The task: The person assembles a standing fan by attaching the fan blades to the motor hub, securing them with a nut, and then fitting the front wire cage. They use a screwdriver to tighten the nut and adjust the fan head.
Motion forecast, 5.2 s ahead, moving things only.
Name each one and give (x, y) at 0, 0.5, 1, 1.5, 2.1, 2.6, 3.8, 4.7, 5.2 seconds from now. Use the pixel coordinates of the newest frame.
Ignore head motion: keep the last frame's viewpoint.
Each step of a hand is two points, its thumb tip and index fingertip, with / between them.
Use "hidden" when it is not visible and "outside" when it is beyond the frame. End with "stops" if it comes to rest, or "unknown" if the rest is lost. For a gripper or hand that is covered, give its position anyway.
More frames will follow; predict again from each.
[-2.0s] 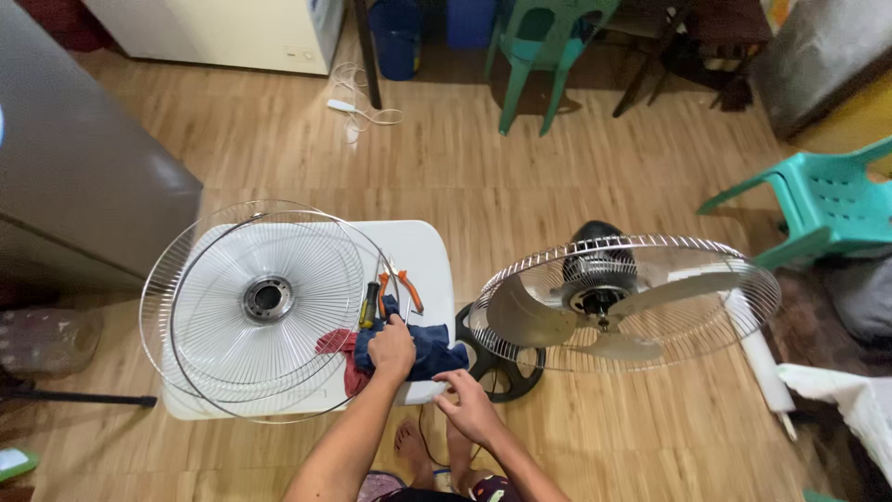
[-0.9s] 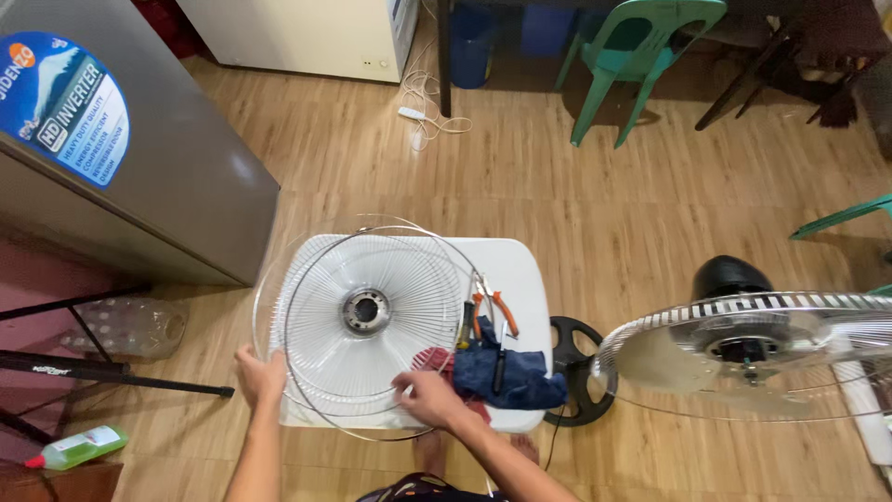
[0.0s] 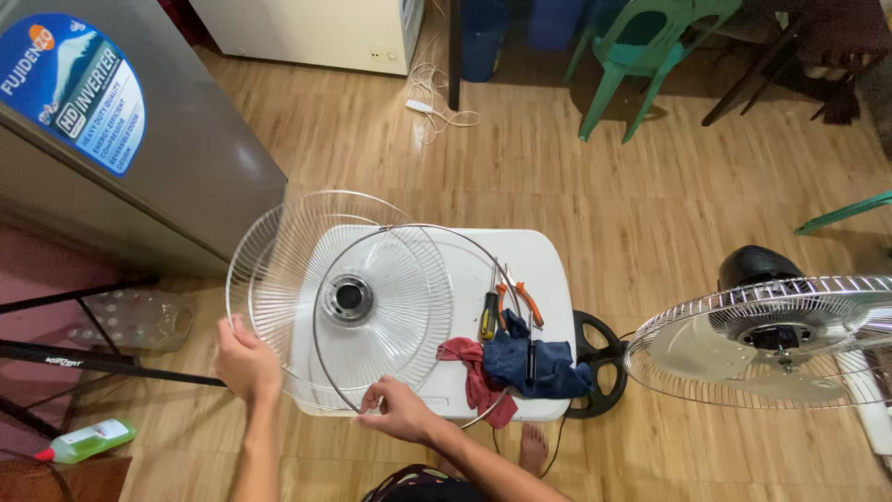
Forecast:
front wire fan cage: (341, 297) (242, 279) (176, 257) (349, 274) (469, 348) (733, 450) outside (762, 361) (775, 347)
thin metal clamp ring: (421, 326) (417, 337) (424, 337) (443, 334) stops
left hand: (236, 323)/(238, 318) (122, 263)/(124, 269) outside (174, 240)/(190, 235) (311, 266)/(331, 274) (496, 330)/(526, 346) outside (671, 294)/(659, 338) (701, 289)/(679, 331)
right hand: (361, 422)/(369, 411) (365, 428)/(370, 421) (361, 415)/(359, 404) (457, 381)/(488, 324) outside outside outside outside outside

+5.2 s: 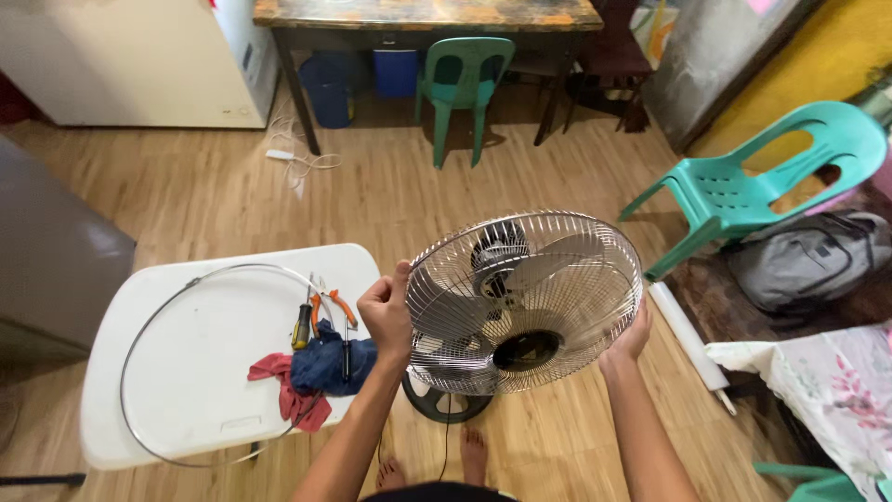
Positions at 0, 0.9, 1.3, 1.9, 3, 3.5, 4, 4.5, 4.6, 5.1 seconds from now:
front wire fan cage: (519, 307) (546, 278) (543, 274) (539, 274) (531, 284) (534, 289) (521, 355) outside outside outside
left hand: (402, 265)/(401, 304) (408, 262)/(402, 281) (403, 264)/(402, 278) (399, 265)/(402, 268) (392, 269)/(393, 284) (388, 279)/(393, 265) (363, 335)/(379, 362) (235, 489)/outside outside outside
right hand: (645, 296)/(633, 293) (657, 274)/(645, 272) (656, 272)/(643, 277) (651, 268)/(641, 285) (646, 282)/(637, 297) (656, 287)/(646, 300) (677, 362)/(668, 366) (563, 453)/(544, 427) (530, 471)/(500, 433) (396, 395)/(406, 336)

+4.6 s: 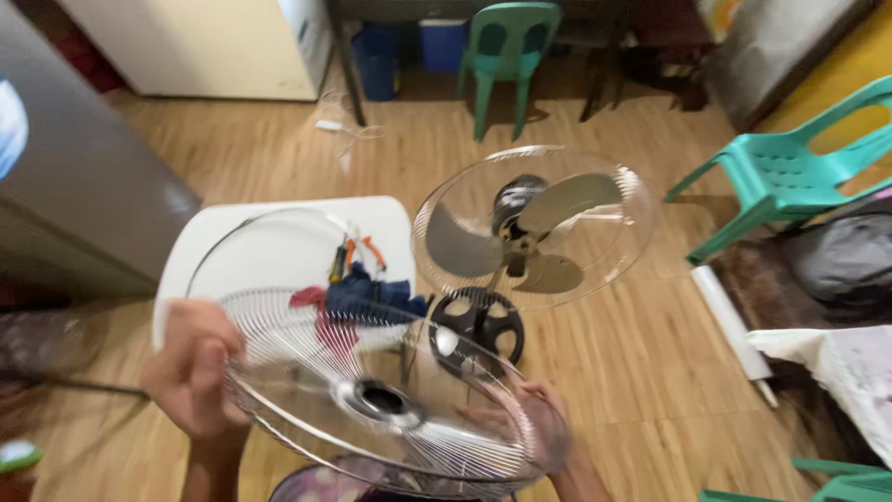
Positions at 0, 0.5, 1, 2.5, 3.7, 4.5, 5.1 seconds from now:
front wire fan cage: (383, 397) (288, 357) (271, 254) (288, 259) stops
black standing fan with blades and rear cage: (520, 230) (520, 230) (520, 230) (528, 236) (533, 244) (574, 257) (591, 260)
left hand: (212, 339)/(230, 345) (185, 438)/(191, 403) (256, 329)/(219, 325) (446, 194)/(460, 185) (467, 251)/(485, 225) (630, 368)/(598, 286) (509, 277)/(522, 207)
right hand: (529, 393)/(507, 362) (411, 300)/(426, 257) (449, 378)/(455, 371) (586, 175)/(573, 166) (554, 203)/(548, 216) (645, 188)/(631, 222) (675, 196)/(648, 226)

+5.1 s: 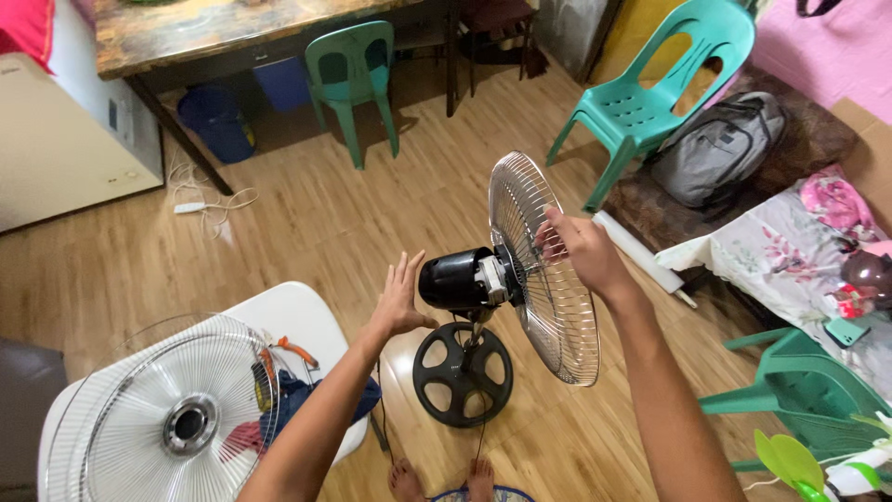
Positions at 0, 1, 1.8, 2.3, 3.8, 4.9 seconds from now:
black standing fan with blades and rear cage: (502, 276) (518, 272) (516, 271) (517, 268) (516, 268) (525, 264)
left hand: (433, 327)/(418, 252) (474, 326)/(455, 263) (467, 314)/(456, 252) (476, 320)/(456, 257) (470, 313)/(452, 252) (477, 314)/(461, 252)
right hand: (552, 211)/(540, 241) (560, 200)/(556, 208) (569, 203)/(551, 198) (566, 196)/(546, 192) (565, 192)/(543, 187) (571, 194)/(554, 180)

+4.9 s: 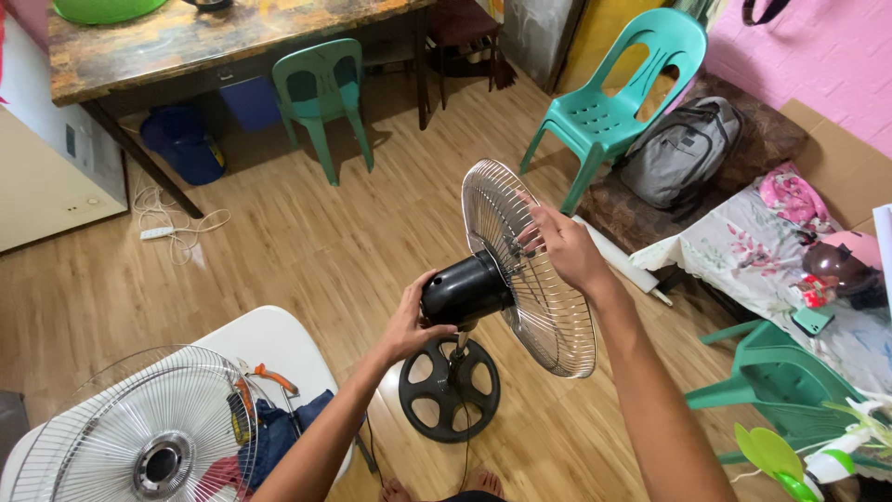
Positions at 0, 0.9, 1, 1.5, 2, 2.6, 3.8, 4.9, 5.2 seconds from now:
black standing fan with blades and rear cage: (496, 280) (496, 283) (495, 282) (497, 281) (482, 288) (480, 289) (431, 313) (435, 272) (436, 273)
left hand: (454, 332)/(434, 271) (455, 335)/(434, 275) (455, 333)/(434, 271) (455, 332)/(426, 264) (447, 342)/(407, 284) (441, 347)/(403, 284) (444, 391)/(384, 353) (458, 341)/(406, 286) (457, 347)/(407, 290)
right hand: (535, 210)/(519, 197) (534, 217)/(519, 200) (535, 216)/(521, 197) (542, 215)/(524, 203) (518, 232)/(534, 201) (447, 354)/(445, 301) (466, 254)/(472, 269) (476, 166)/(480, 198) (477, 169)/(479, 186)

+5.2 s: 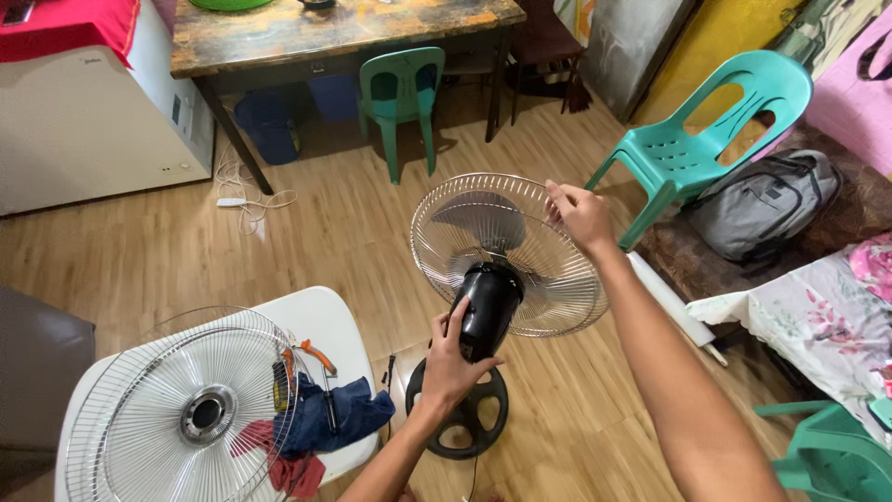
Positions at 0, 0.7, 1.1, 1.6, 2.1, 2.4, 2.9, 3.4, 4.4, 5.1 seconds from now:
black standing fan with blades and rear cage: (493, 282) (491, 280) (492, 278) (491, 277) (493, 272) (498, 273) (503, 270) (497, 267) (504, 262) (503, 257)
left hand: (503, 359)/(463, 294) (489, 347)/(444, 293) (499, 354)/(456, 295) (487, 341)/(444, 287) (496, 347)/(449, 289) (500, 346)/(455, 287) (501, 338)/(472, 282) (482, 330)/(461, 274) (500, 321)/(466, 273) (506, 318)/(470, 270)
right hand: (551, 185)/(550, 202) (510, 315)/(501, 308) (515, 296)/(501, 297) (510, 318)/(495, 321) (503, 314)/(491, 304) (503, 284)/(495, 289) (494, 272)/(518, 289) (485, 269)/(518, 292) (539, 170)/(543, 171) (539, 173)/(541, 174)

